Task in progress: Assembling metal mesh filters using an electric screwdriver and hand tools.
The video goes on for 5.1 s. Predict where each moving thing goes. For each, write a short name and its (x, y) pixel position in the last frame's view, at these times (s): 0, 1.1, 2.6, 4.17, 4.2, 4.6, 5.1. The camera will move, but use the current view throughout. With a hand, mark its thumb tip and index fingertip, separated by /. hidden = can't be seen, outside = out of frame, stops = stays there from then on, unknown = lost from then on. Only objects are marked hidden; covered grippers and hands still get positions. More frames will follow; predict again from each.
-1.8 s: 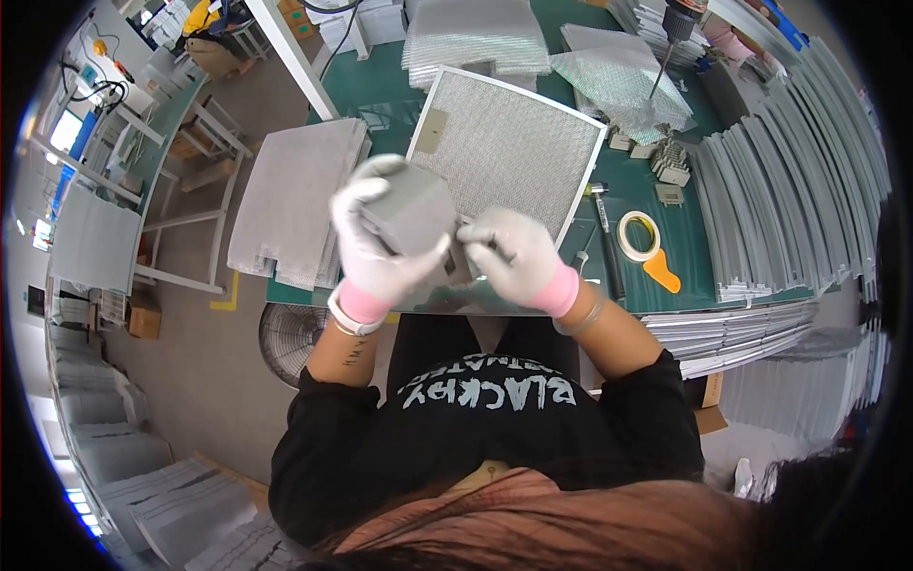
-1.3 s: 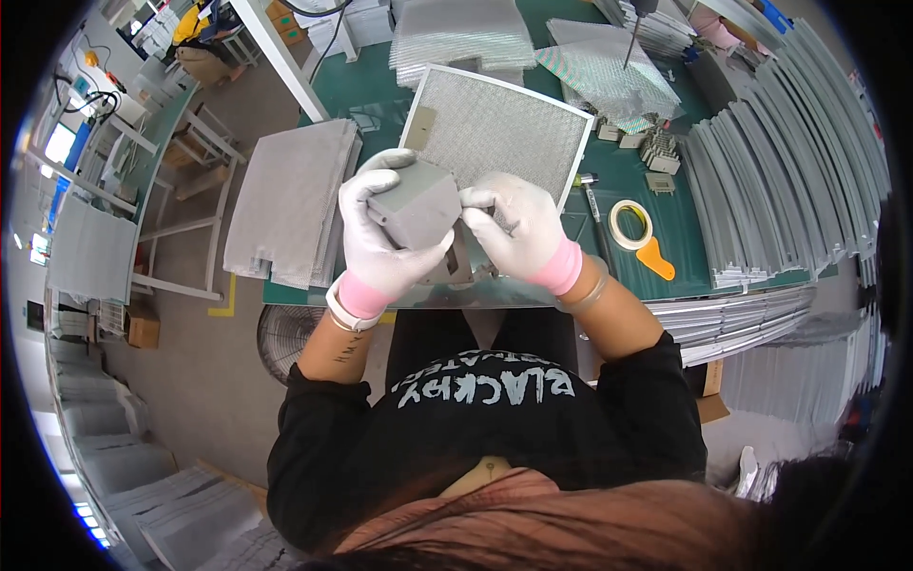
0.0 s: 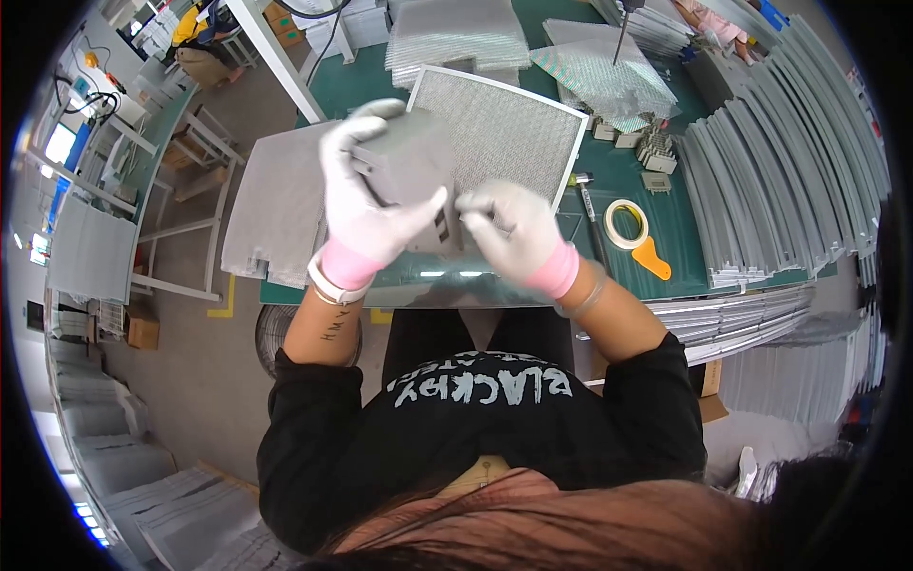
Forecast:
small gray box of screws: (404, 178) (404, 187) (399, 173) (479, 272) (479, 272) (479, 272) (477, 288)
gray square box lid: (405, 157) (404, 171) (400, 149) (490, 242) (490, 242) (494, 239) (524, 234)
left hand: (448, 197)/(388, 127) (442, 205)/(387, 142) (438, 189)/(374, 125) (494, 274)/(464, 260) (494, 275)/(464, 262) (500, 280)/(465, 268) (492, 290)/(469, 288)
right hand: (473, 208)/(469, 202) (466, 205)/(462, 200) (463, 210)/(458, 201) (500, 262)/(483, 219) (500, 262)/(484, 221) (508, 258)/(490, 225) (544, 243)/(524, 214)

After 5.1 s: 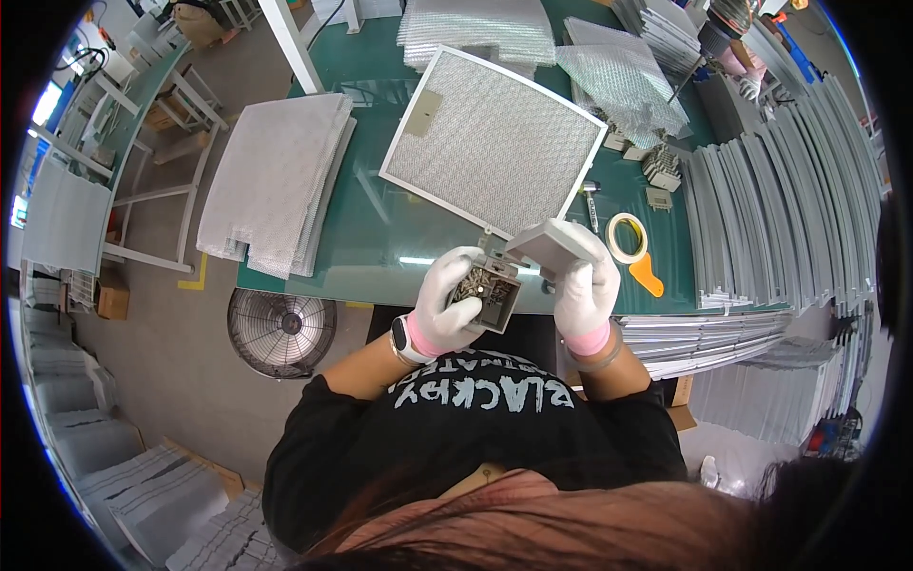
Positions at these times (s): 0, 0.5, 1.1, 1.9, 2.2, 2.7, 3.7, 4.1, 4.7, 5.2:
small gray box of screws: (485, 295) (469, 281) (464, 257) (486, 260) (490, 265) (468, 256) (424, 256) (408, 256) (449, 270) (464, 273)
gray square box lid: (549, 250) (550, 245) (505, 257) hidden hidden hidden (486, 268) (495, 255) (466, 259) (473, 265)
left hand: (497, 297)/(479, 297) (491, 284)/(464, 287) (477, 268)/(456, 246) (484, 268)/(478, 250) (497, 267)/(479, 240) (483, 259)/(449, 228) (450, 265)/(410, 229) (433, 266)/(391, 227) (463, 269)/(425, 227) (475, 274)/(453, 262)
right hand: (571, 263)/(549, 227) (561, 252)/(550, 223) (491, 257)/(496, 240) (487, 277)/(489, 263) (486, 282)/(488, 259) (481, 278)/(472, 247) (495, 267)/(497, 243) (494, 272)/(500, 245) (486, 243)/(471, 223) (493, 243)/(485, 221)

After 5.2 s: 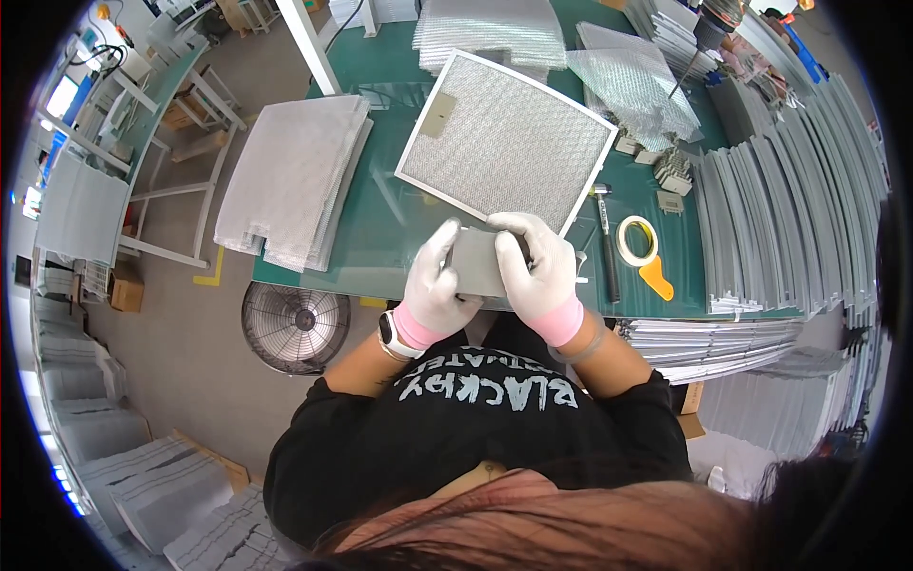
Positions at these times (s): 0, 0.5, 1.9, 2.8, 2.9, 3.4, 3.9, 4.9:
small gray box of screws: (472, 270) (463, 272) (464, 286) (460, 284) (462, 295) (467, 301) (472, 298) (445, 263)
gray square box lid: (481, 261) (469, 262) (471, 276) (496, 270) (484, 287) (482, 294) (485, 289) (448, 254)
left hand: (484, 272)/(460, 258) (483, 276)/(460, 255) (492, 293)/(437, 254) (501, 303)/(419, 246) (506, 307)/(409, 255) (510, 312)/(418, 257) (506, 309)/(480, 275) (471, 281)/(441, 243)
right hand: (500, 239)/(492, 219) (502, 249)/(493, 225) (493, 307)/(462, 249) (513, 308)/(480, 229) (507, 316)/(465, 247) (509, 325)/(461, 280) (509, 320)/(472, 274) (492, 255)/(499, 267)

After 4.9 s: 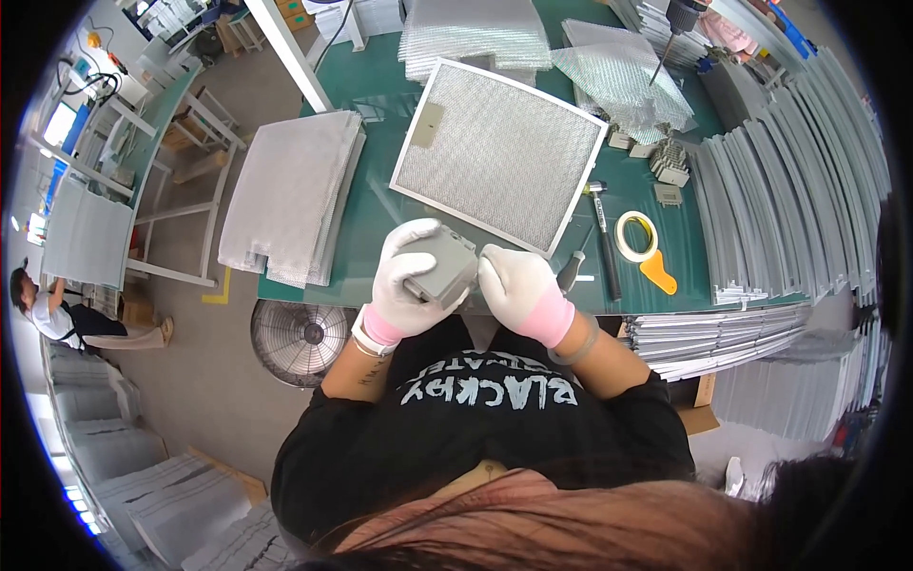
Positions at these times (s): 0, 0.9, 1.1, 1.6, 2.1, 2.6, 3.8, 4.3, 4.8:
small gray box of screws: (438, 273) (437, 240) (459, 245) (452, 229) (445, 232) (432, 242) (421, 269) (410, 260) (425, 235)
gray square box lid: (439, 264) (436, 226) (461, 231) (454, 215) (445, 223) (427, 235) (413, 266) (404, 257) (422, 231)
left hand: (466, 289)/(430, 254) (466, 258)/(427, 217) (470, 246)/(439, 213) (478, 246)/(445, 199) (468, 245)/(441, 206) (461, 254)/(417, 213) (447, 289)/(408, 249) (436, 271)/(398, 238) (447, 246)/(414, 212)
right hand: (485, 262)/(494, 273) (483, 249)/(486, 275) (485, 241)/(487, 272) (503, 221)/(502, 257) (496, 221)/(495, 255) (475, 237)/(473, 263) (470, 265)/(473, 285) (464, 264)/(467, 294) (467, 246)/(469, 280)

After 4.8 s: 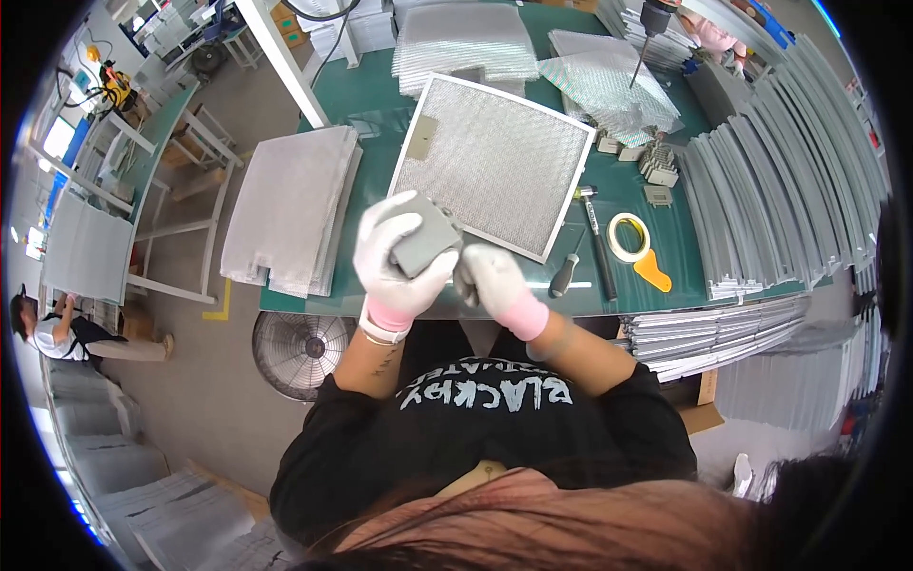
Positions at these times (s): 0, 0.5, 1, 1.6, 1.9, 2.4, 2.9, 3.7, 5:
small gray box of screws: (422, 241) (437, 221) (426, 202) (435, 198) (433, 203) (425, 219) (433, 213) (451, 264) (494, 290)
gray square box lid: (419, 236) (433, 214) (424, 193) (432, 190) (430, 195) (421, 212) (432, 207) (455, 254) hidden
left hand: (444, 250)/(412, 217) (459, 227)/(431, 193) (453, 214)/(424, 179) (455, 201)/(427, 172) (453, 208)/(425, 178) (444, 224)/(412, 195) (451, 223)/(423, 193) (488, 276)/(411, 210) (508, 307)/(482, 250)
right hand: (463, 252)/(466, 284) (476, 232)/(476, 267) (469, 243)/(471, 270) (480, 202)/(486, 240) (477, 213)/(482, 249) (470, 240)/(476, 271) (472, 239)/(475, 272) (472, 289)/(443, 214) (520, 276)/(500, 258)

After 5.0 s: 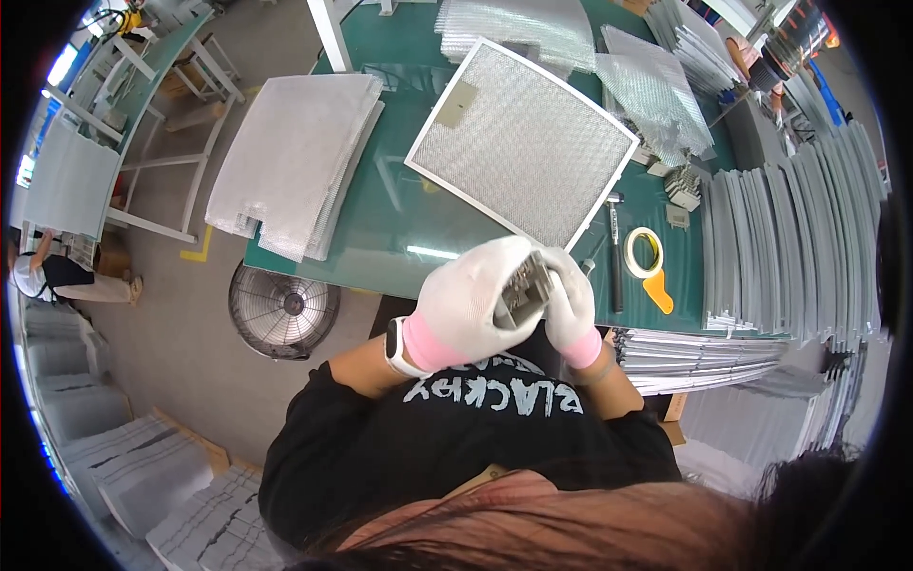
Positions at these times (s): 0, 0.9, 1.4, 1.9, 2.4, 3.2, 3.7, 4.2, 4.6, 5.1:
small gray box of screws: (522, 291) (528, 298) (529, 301) (517, 286) (508, 294) (504, 294) (497, 280) (510, 263) (511, 255) (512, 248)
left hand: (535, 312)/(526, 250) (541, 309)/(539, 262) (540, 310)/(536, 266) (535, 314)/(499, 276) (526, 322)/(509, 243) (532, 322)/(502, 249) (534, 310)/(502, 260) (533, 291)/(512, 252) (532, 285)/(514, 233) (533, 279)/(514, 230)
right hand: (548, 279)/(530, 256) (550, 278)/(534, 257) (555, 281)/(535, 258) (511, 304)/(525, 245) (511, 318)/(511, 263) (502, 307)/(510, 291) (499, 290)/(510, 275) (510, 276)/(517, 260) (519, 256)/(511, 244) (516, 256)/(514, 247)

